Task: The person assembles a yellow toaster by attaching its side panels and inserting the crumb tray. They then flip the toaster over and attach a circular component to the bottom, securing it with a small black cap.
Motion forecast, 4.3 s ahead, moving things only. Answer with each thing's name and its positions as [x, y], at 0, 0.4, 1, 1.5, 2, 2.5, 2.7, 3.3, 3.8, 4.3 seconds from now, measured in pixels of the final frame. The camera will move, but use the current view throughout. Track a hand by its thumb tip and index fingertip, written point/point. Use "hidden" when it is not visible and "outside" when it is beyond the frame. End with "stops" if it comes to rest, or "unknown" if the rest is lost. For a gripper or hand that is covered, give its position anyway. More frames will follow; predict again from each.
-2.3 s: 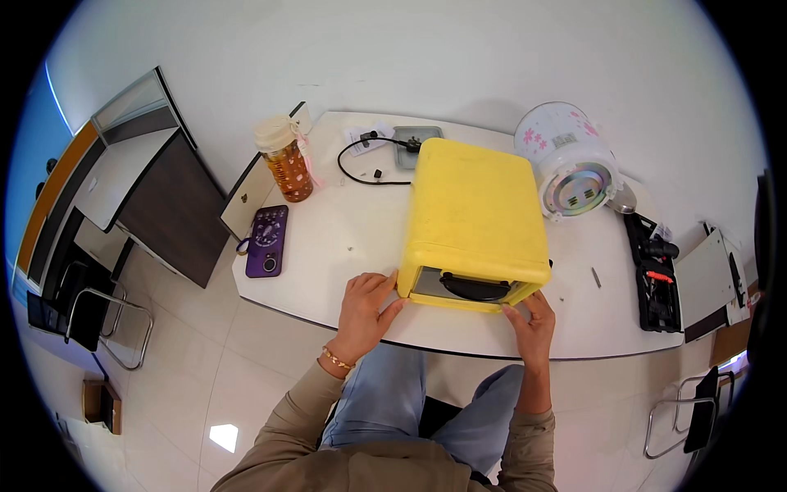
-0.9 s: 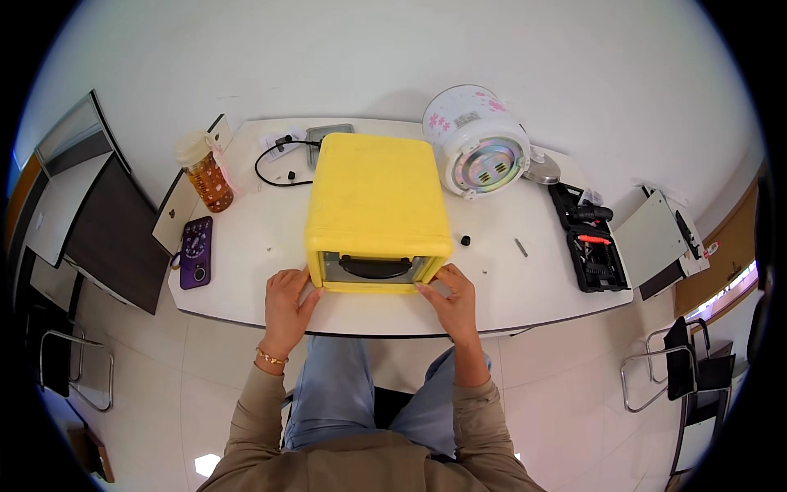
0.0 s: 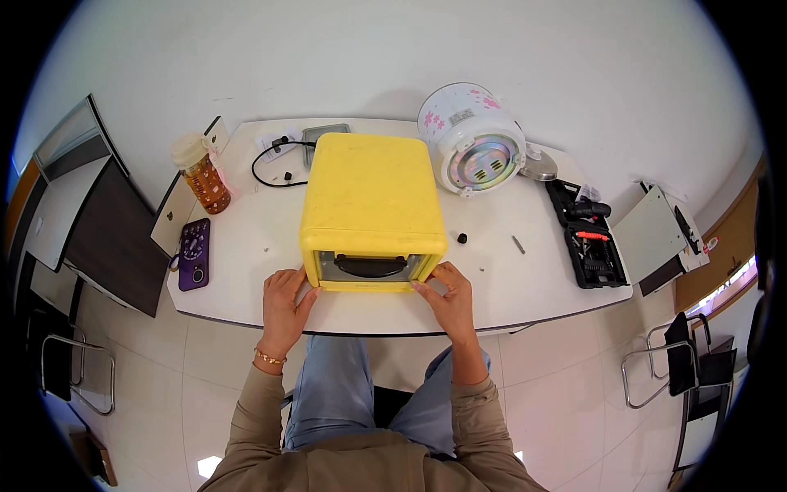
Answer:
left hand: [318, 292]/[309, 266] [317, 292]/[309, 266] [315, 291]/[310, 276] [316, 290]/[308, 265] [317, 289]/[308, 263] [317, 282]/[309, 259] [318, 279]/[310, 259] [324, 275]/[311, 255] [322, 276]/[310, 254] [320, 282]/[308, 258]
right hand: [413, 286]/[417, 272] [413, 285]/[417, 271] [411, 286]/[417, 265] [412, 285]/[418, 269] [412, 282]/[420, 260] [414, 276]/[423, 254] [417, 271]/[425, 253] [423, 262]/[427, 247] [417, 265]/[424, 247] [399, 260]/[400, 241]

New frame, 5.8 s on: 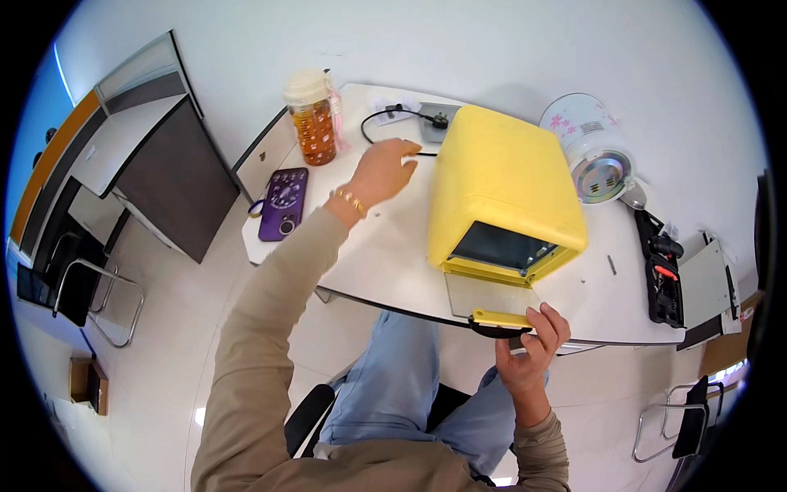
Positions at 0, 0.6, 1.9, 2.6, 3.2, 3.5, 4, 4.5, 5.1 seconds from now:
gray metal crumb tray: [437, 121] [425, 111] [422, 83] [435, 313] [503, 314] [505, 298] [504, 277] [498, 250] [508, 238]
left hand: [409, 163]/[413, 149] [429, 142]/[423, 142] [401, 65]/[396, 71] [336, 415]/[314, 382] [450, 358]/[457, 359] [459, 342]/[467, 344] [466, 321]/[471, 319] [465, 280]/[471, 262] [465, 222]/[481, 174]
right hand: [502, 329]/[521, 331] [503, 326]/[534, 317] [503, 333]/[518, 315] [488, 342]/[500, 331] [479, 348]/[491, 340] [479, 346]/[491, 339] [480, 347]/[492, 338] [481, 347]/[491, 338] [484, 343]/[499, 332]

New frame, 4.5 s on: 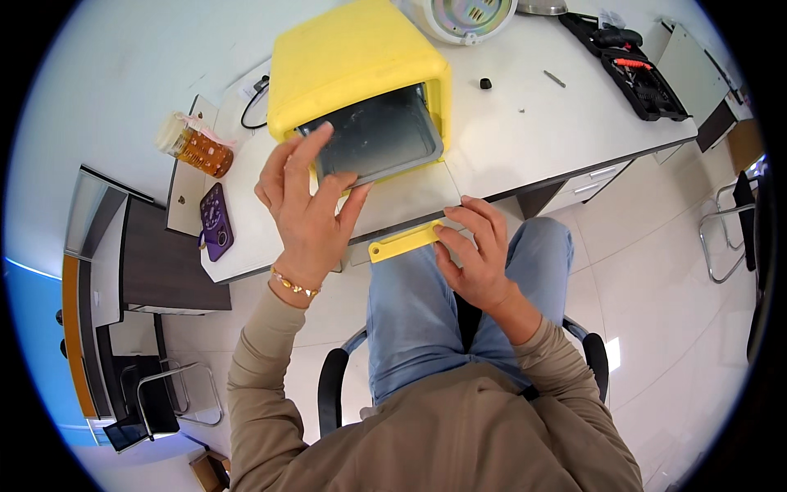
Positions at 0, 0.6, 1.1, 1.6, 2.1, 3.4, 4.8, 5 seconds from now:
yellow toaster oven: [358, 76] [358, 76] [358, 76] [357, 81] [359, 81] [369, 83] [349, 94] [344, 94]
gray metal crumb tray: [375, 138] [370, 120] [370, 120] hidden hidden hidden hidden hidden
left hand: [362, 186]/[343, 168] [332, 133]/[290, 88] [335, 170]/[289, 93] [343, 151]/[294, 95] [313, 133]/[295, 97] [373, 183]/[301, 150] [321, 204]/[315, 191] [313, 208]/[307, 194]
right hand: [441, 242]/[438, 228] [435, 237]/[435, 218] [416, 175]/[416, 135] [418, 140]/[404, 106] [423, 126]/[462, 69] [463, 150]/[468, 129] [424, 169]/[434, 144] [421, 168]/[432, 139]

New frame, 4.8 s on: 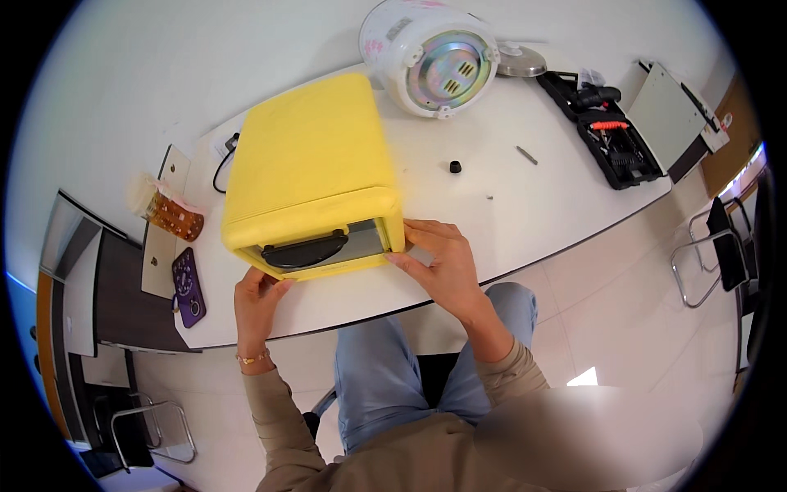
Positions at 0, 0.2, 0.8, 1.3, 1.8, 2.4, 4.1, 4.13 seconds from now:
left hand: [289, 281]/[283, 268] [281, 283]/[276, 268] [277, 278]/[273, 262] [278, 272]/[274, 252] [300, 290]/[276, 284] [371, 280]/[348, 277] [315, 277]/[301, 274] [314, 278]/[301, 274]
right hand: [389, 260]/[400, 232] [385, 259]/[397, 227] [380, 259]/[393, 222] [375, 276]/[389, 244] [411, 171]/[406, 161] [391, 108]/[374, 124] [412, 111]/[402, 149] [413, 111]/[402, 148]

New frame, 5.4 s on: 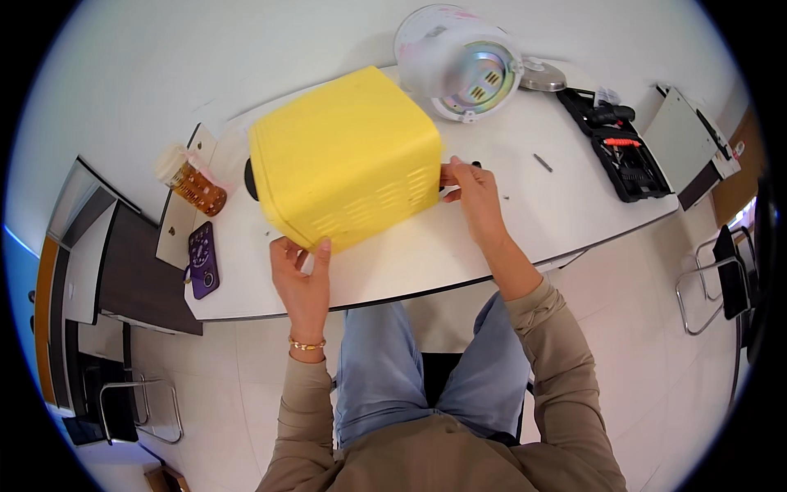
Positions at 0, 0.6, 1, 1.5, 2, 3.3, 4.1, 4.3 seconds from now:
yellow toaster oven: [347, 160] [334, 169] [334, 165] [333, 167] [336, 172] [320, 182] [314, 188] [312, 189]
black power cord: hidden [439, 184] [439, 184] [439, 184] [439, 184] [439, 184] [462, 194] [475, 193]
left hand: [326, 242]/[304, 237] [302, 242]/[278, 234] [307, 252]/[276, 231] [306, 247]/[270, 225] [248, 232]/[243, 208] [240, 160]/[264, 152] [231, 166]/[248, 149] [231, 164]/[251, 147]
right hand: [453, 155]/[432, 171] [424, 232]/[420, 207] [428, 234]/[426, 203] [419, 248]/[422, 212] [387, 284]/[400, 241] [326, 333]/[327, 287] [433, 236]/[444, 228] [444, 230]/[454, 218]

